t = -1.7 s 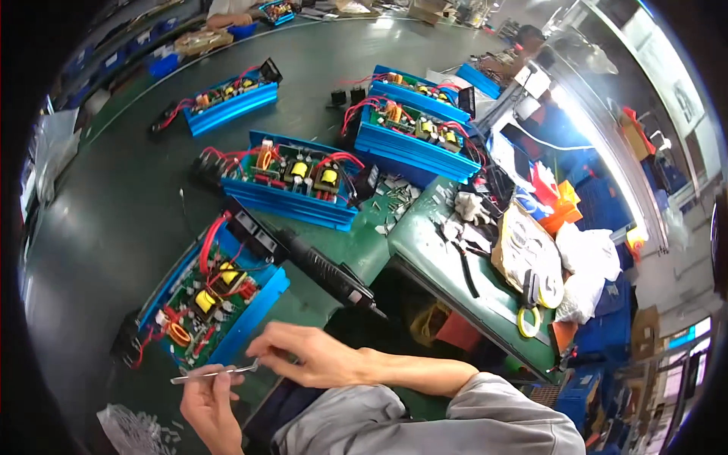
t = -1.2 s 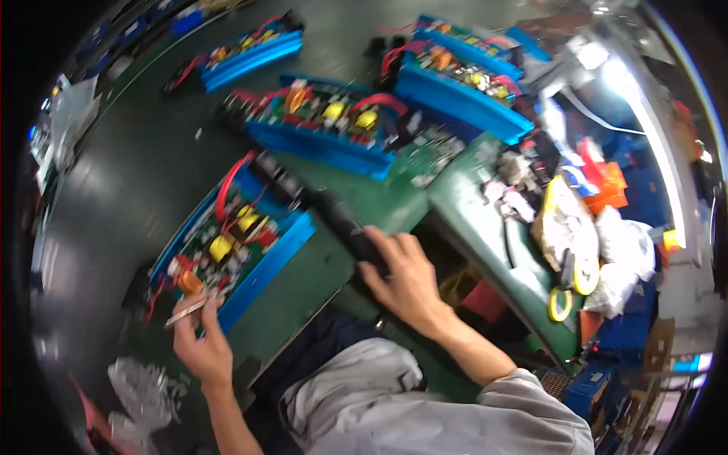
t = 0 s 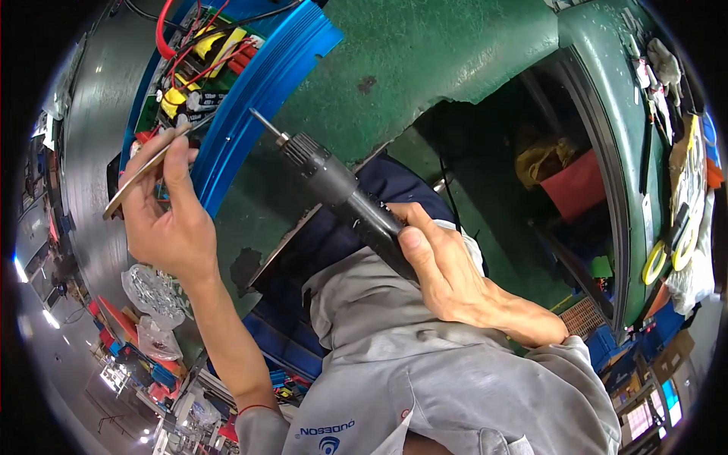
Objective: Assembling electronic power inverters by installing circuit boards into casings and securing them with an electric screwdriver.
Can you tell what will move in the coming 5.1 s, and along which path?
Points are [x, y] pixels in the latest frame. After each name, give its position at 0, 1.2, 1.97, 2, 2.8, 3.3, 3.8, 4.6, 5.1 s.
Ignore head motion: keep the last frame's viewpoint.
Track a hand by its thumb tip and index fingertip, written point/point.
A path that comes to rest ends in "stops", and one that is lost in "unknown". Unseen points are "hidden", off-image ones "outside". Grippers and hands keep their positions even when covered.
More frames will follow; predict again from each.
black electric screwdriver: [347, 202] [381, 190] [376, 198] [377, 197] [382, 198] [412, 170] [449, 174] [336, 209] [333, 203]
metal tweezers: [154, 163] [202, 163] [170, 241] [197, 195] [259, 157] [213, 228] [194, 266] stops
small metal clamp strip: [208, 118] [220, 103] hidden hidden [241, 100] hidden hidden hidden hidden
left hand: [172, 144]/[161, 133] [226, 137]/[195, 125] [171, 175]/[168, 151] [186, 173]/[180, 142] [232, 155]/[226, 112] [233, 155]/[218, 123] [187, 270]/[180, 273] [183, 282]/[178, 282] [142, 263]/[149, 257]
right hand: [396, 233]/[385, 219] [439, 185]/[390, 236] [420, 227]/[398, 231] [420, 226]/[399, 231] [437, 204]/[404, 235] [471, 178]/[423, 208] [493, 188]/[448, 184] [391, 236]/[379, 212] [395, 212]/[369, 220]

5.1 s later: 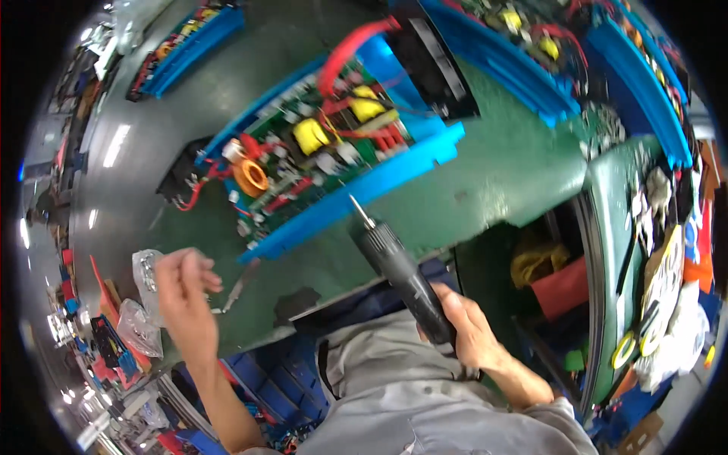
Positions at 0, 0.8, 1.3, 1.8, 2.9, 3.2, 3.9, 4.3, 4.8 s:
black electric screwdriver: [402, 275] [408, 287] [417, 298] [417, 296] [464, 276] [435, 295] [448, 307] [465, 312] [481, 309]
open blue power inverter: [188, 48] [188, 48] [188, 48] [188, 48] [139, 93] [137, 109] hidden hidden hidden
left hand: [185, 259]/[192, 256] [314, 204]/[305, 190] [325, 201]/[308, 192] [323, 202]/[310, 191] [138, 100]/[156, 110] [128, 123]/[136, 126] unknown
right hand: [446, 293]/[412, 294] [454, 301]/[414, 316] [456, 305]/[414, 320] [460, 289]/[402, 324] [493, 302]/[464, 313] [461, 313]/[439, 297] [472, 333]/[454, 306] [485, 345]/[469, 322] [497, 343]/[482, 321]

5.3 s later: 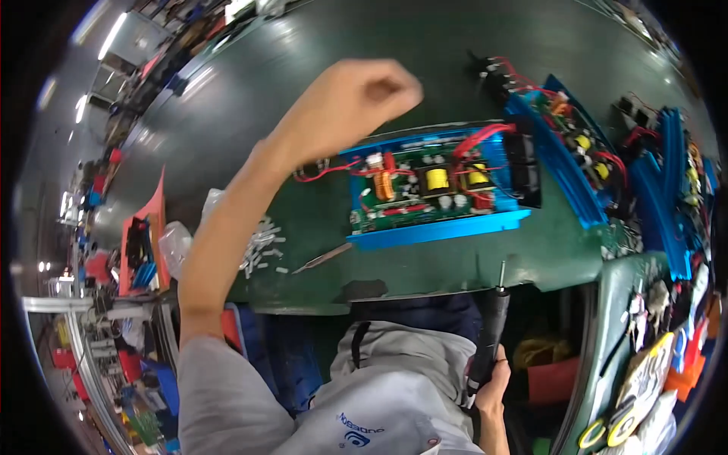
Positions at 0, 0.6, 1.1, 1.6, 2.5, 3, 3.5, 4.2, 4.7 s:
black electric screwdriver: [490, 338] [463, 323] [445, 323] [437, 312] [434, 306] [432, 326] [437, 324] [467, 321] [453, 318]
left hand: [420, 114]/[416, 110] [381, 252]/[374, 245] [240, 232]/[235, 228] [235, 202]/[237, 201] [383, 213]/[389, 207] [393, 236]/[400, 229] [390, 256]/[409, 238] [270, 230]/[265, 214] [257, 234]/[256, 228]
right hand: [503, 361]/[475, 346] [465, 350]/[464, 331] [437, 356]/[444, 338] [449, 340]/[441, 322] [444, 336]/[441, 317] [457, 332]/[414, 342] [461, 338]/[422, 347] [495, 337]/[464, 339] [474, 340]/[452, 332]

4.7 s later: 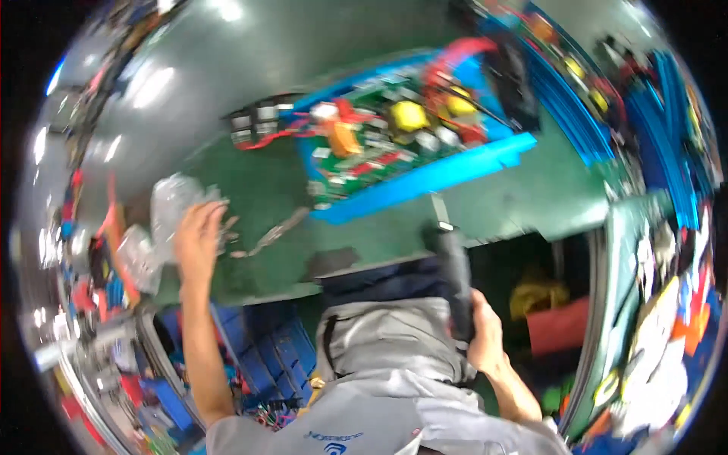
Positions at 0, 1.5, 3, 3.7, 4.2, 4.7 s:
black electric screwdriver: [455, 279] [414, 295] [567, 194] stops
metal tweezers: [276, 231] [276, 231] [276, 231] [293, 226] [292, 215] [277, 207]
open blue power inverter: [404, 131] [404, 131] [404, 131] [411, 128] [401, 72] hidden
left hand: [213, 213]/[212, 206] [349, 190]/[355, 183] [299, 218]/[288, 200] [301, 219]/[286, 199] [296, 209]/[287, 190] [275, 206]/[261, 188]
right hand: [482, 302]/[454, 293] [445, 295]/[398, 310] [464, 185]/[450, 149] [447, 175]/[437, 162] [428, 159]/[423, 117] unknown

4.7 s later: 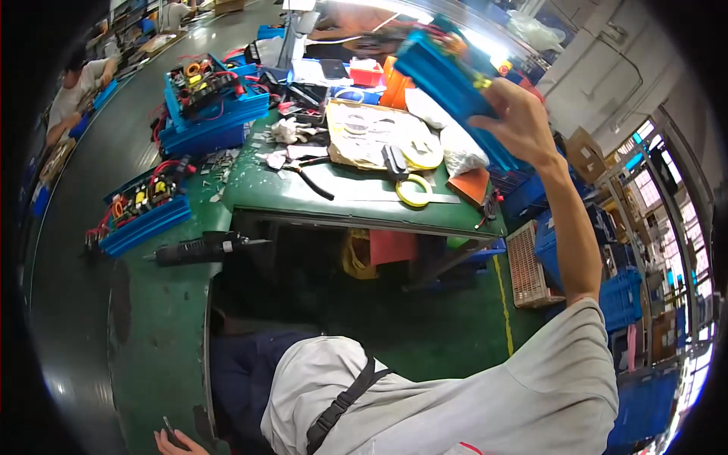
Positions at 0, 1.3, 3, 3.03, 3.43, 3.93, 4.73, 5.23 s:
metal tweezers: [168, 425] hidden hidden hidden hidden hidden hidden [209, 390]
open blue power inverter: [461, 91] [458, 138] hidden hidden [425, 137] stops
open blue power inverter: [146, 208] [146, 208] [119, 328] [123, 336] [144, 348] [145, 342] [154, 341] [161, 362]
left hand: [172, 431]/[159, 433] [172, 425]/[159, 430] outside/[153, 443] outside/[156, 451] [229, 454]/[199, 450] [131, 398]/[132, 400] [149, 371]/[185, 388] [176, 377]/[205, 356]
right hand: [470, 121]/[487, 99] [453, 136]/[453, 123] [143, 291]/[133, 298] [148, 294]/[137, 301] [169, 302]/[162, 307] [241, 326]/[222, 326] [275, 327]/[248, 332] [237, 298]/[215, 260]

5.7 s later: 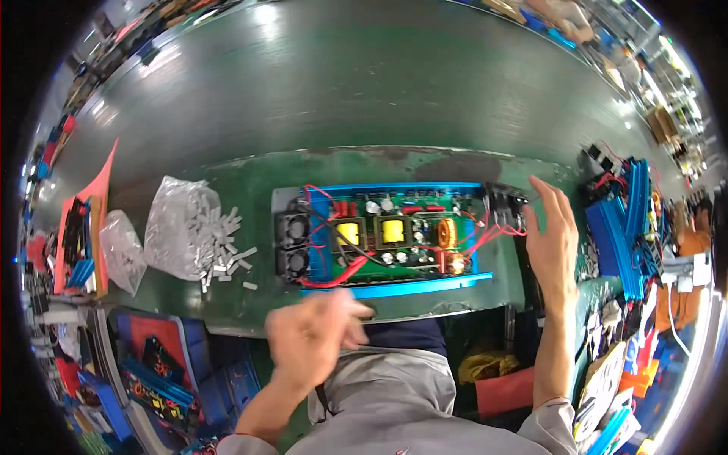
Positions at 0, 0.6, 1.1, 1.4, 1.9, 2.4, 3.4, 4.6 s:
metal tweezers: [335, 318] [284, 316] [282, 256] [234, 265] [205, 261] hidden hidden hidden
open blue power inverter: [392, 239] [384, 242] [377, 241] [379, 240] [373, 237] [377, 237] [369, 241] [375, 238]
left hand: [342, 291]/[355, 306] [306, 269]/[274, 255] [298, 241]/[276, 229] [261, 247]/[244, 232] [209, 252]/[205, 247] [212, 264]/[212, 253] [243, 287]/[223, 252] [179, 257]/[172, 254]
right hand: [531, 210]/[528, 183] [329, 195]/[300, 173] [382, 212]/[377, 207] [430, 248]/[424, 225] [448, 276]/[452, 259] [464, 273]/[480, 244] [451, 277]/[462, 249] [475, 298]/[493, 273]

